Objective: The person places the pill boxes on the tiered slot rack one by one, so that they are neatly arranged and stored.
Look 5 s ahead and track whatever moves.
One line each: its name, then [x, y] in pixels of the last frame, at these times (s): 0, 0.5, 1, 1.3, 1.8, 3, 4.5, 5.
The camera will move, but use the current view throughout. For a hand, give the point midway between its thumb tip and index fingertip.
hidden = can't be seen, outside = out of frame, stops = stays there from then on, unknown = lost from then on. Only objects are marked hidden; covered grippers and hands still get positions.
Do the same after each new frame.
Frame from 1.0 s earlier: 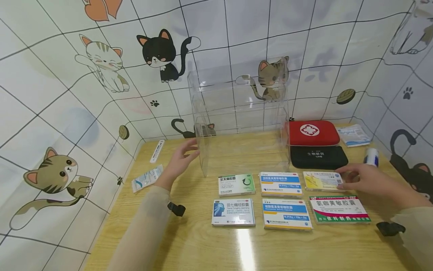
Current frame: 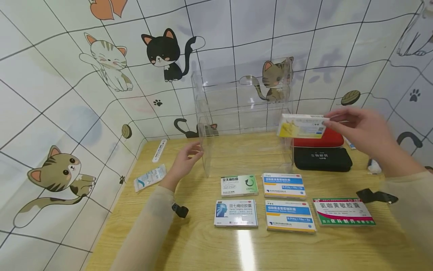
yellow and white pill box: [302, 126] [249, 70] [223, 75] stops
red, green and white pill box: [344, 213] [344, 213] [344, 213] [344, 213] [344, 213] [347, 213] [273, 45] [267, 63]
right hand: [328, 119] [271, 64] [240, 67] [243, 73] [294, 122] [363, 211] [300, 42] [289, 51]

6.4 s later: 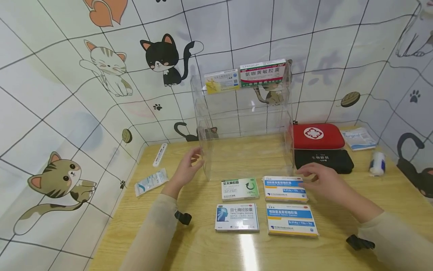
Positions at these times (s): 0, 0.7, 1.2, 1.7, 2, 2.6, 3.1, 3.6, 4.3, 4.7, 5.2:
blue, white and orange pill box: [285, 188] [285, 188] [271, 165] [240, 109] [228, 95] [219, 102] stops
blue, white and orange pill box: [292, 220] [292, 220] [292, 220] [292, 220] [292, 220] [292, 220] [292, 220] [292, 220] [294, 217] [292, 198] [275, 125]
right hand: [300, 179] [303, 185] [292, 160] [263, 105] [248, 90] [238, 96] [275, 147] [300, 199] [311, 214] [313, 190] [301, 120]

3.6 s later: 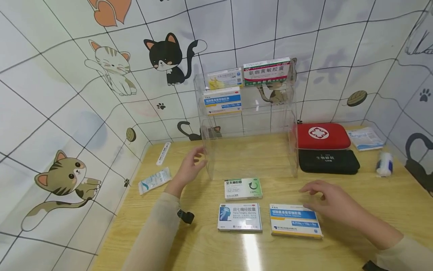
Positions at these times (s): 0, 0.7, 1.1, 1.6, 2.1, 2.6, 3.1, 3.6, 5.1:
blue, white and orange pill box: [296, 221] [298, 218] [296, 199] [279, 124] [272, 75] [267, 86] [264, 96] stops
right hand: [304, 200] [315, 215] [317, 190] [305, 119] [298, 68] [289, 77] [286, 86] [274, 149] [261, 206]

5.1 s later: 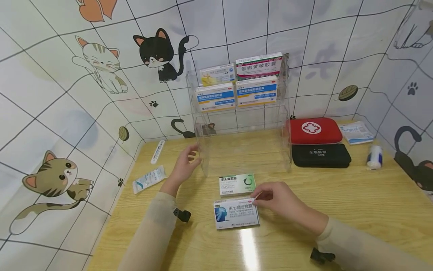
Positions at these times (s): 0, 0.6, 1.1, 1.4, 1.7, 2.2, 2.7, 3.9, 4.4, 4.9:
white pill box with blue head picture: [236, 213] [231, 145] [223, 116] [220, 123] stops
green and white pill box: [237, 184] [237, 184] [237, 184] [237, 184] [237, 184] [237, 184] [238, 184] [237, 193] [249, 142] [263, 103]
right hand: [255, 202] [254, 141] [242, 111] [238, 115] [241, 123] [254, 175] [254, 182] [255, 183] [273, 136] [287, 99]

